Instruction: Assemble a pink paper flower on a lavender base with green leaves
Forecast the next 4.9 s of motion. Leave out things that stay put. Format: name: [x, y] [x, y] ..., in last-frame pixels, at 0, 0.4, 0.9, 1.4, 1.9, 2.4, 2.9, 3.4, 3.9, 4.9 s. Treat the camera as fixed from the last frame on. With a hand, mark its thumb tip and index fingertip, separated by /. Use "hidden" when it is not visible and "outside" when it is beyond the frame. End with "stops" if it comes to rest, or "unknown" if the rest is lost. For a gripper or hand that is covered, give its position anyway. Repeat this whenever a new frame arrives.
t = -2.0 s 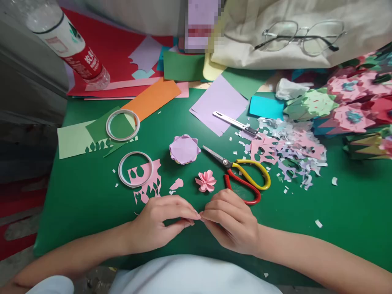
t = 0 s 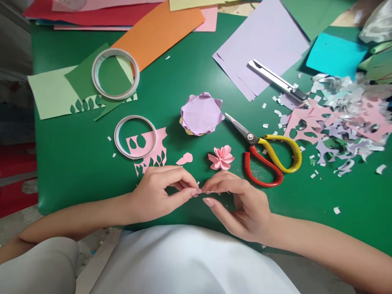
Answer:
right hand: [207, 195]/[210, 196] [203, 191]/[202, 196] [204, 189]/[202, 195] [203, 189]/[205, 197] [203, 191]/[210, 194] [203, 196]/[202, 200] [202, 192]/[199, 198] [204, 189]/[202, 194] [203, 189]/[200, 196] [204, 191]/[198, 198]

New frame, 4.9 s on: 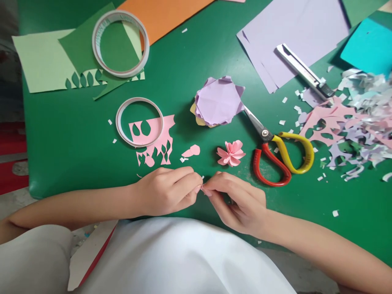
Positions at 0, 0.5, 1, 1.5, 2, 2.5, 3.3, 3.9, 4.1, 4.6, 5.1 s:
left hand: [194, 181]/[194, 189] [194, 177]/[195, 184] [201, 193]/[202, 189] [200, 187]/[198, 186] [204, 182]/[201, 186] [206, 186]/[203, 193] [206, 188]/[201, 195] [205, 185]/[205, 191] [204, 187]/[206, 195] [196, 184]/[200, 198] [204, 187]/[203, 190]
right hand: [210, 186]/[205, 193] [211, 184]/[207, 191] [214, 187]/[204, 186] [213, 189]/[206, 193] [218, 186]/[210, 191] [220, 190]/[213, 191] [208, 190]/[209, 188] [213, 189]/[210, 193] [212, 187]/[210, 191] [211, 189]/[210, 194] [208, 189]/[210, 190]

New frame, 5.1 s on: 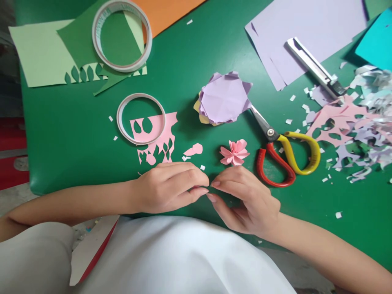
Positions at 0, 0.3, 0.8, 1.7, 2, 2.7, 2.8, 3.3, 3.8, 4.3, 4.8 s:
small pink paper petal: [200, 183] [197, 182] [198, 180] [207, 181] [209, 187] [262, 172] [265, 171] [270, 170] [295, 183] [287, 187] [280, 189]
pink paper flower: [234, 153] [234, 153] [234, 153] [234, 153] [234, 153] [234, 153] [234, 153] [239, 158] [247, 179] [240, 183] [240, 192]
left hand: [207, 187]/[205, 189] [208, 185]/[205, 184] [204, 184]/[206, 178] [199, 178]/[210, 179] [205, 185]/[213, 180] [222, 163]/[240, 147] [225, 162]/[245, 136] [233, 160]/[253, 141] [253, 188]/[254, 160] [243, 192]/[251, 167] [245, 199]/[257, 179]
right hand: [211, 188]/[213, 190] [211, 189]/[212, 189] [213, 186]/[210, 190] [212, 177]/[213, 186] [214, 185]/[212, 191] [267, 169]/[270, 178] [270, 168]/[273, 175] [279, 166]/[275, 174] [298, 174]/[310, 194] [290, 179]/[305, 198] [279, 182]/[292, 205]

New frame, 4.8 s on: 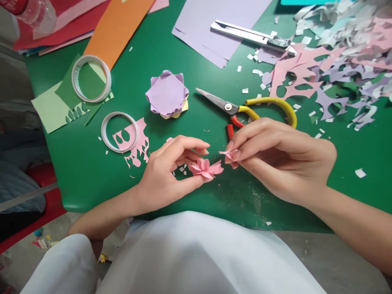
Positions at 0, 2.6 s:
small pink paper petal: [229, 155] [234, 195]
pink paper flower: [206, 169] [218, 187]
left hand: [213, 175]/[210, 152] [209, 203]/[206, 211]
right hand: [233, 149]/[235, 166] [254, 220]/[239, 250]

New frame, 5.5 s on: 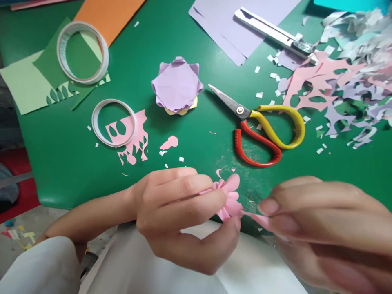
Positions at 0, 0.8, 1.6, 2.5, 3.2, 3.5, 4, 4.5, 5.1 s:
small pink paper petal: [257, 219] [239, 214] hidden [226, 176] [223, 171] [223, 171] hidden hidden hidden
pink paper flower: [226, 198] [226, 198] [225, 191] [212, 173] [210, 169] [210, 170] [209, 166] [208, 171] [207, 172]
left hand: [223, 204]/[221, 219] [216, 209]/[220, 220] [213, 196]/[220, 214] [213, 175]/[210, 168] [216, 174]/[207, 161] [216, 175]/[206, 161] [213, 170]/[204, 158] [216, 173]/[204, 160] [215, 176]/[206, 163]
right hand: [272, 228]/[276, 253] [279, 244]/[257, 223] unknown

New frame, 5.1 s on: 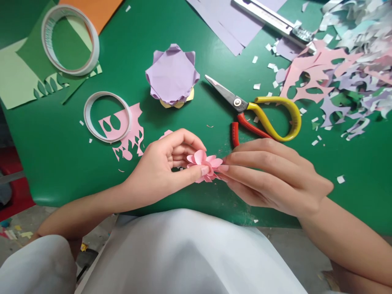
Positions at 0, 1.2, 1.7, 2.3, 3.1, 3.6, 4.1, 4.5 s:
pink paper flower: [205, 166] [205, 164] [207, 151] [210, 145] [209, 143] [213, 141] [210, 136] [212, 136]
left hand: [212, 169]/[203, 156] [212, 170]/[205, 153] [207, 152]/[202, 143] [205, 151]/[204, 132] [204, 148]/[207, 131] [203, 147]/[203, 129] [188, 140]/[191, 132] [184, 138]/[187, 134]
right hand: [216, 169]/[220, 184] [208, 166]/[212, 174] [226, 155]/[227, 151] [224, 147]/[227, 148] [218, 144]/[220, 142] [226, 139]/[223, 145] [223, 133]/[217, 136] [242, 130]/[240, 134]

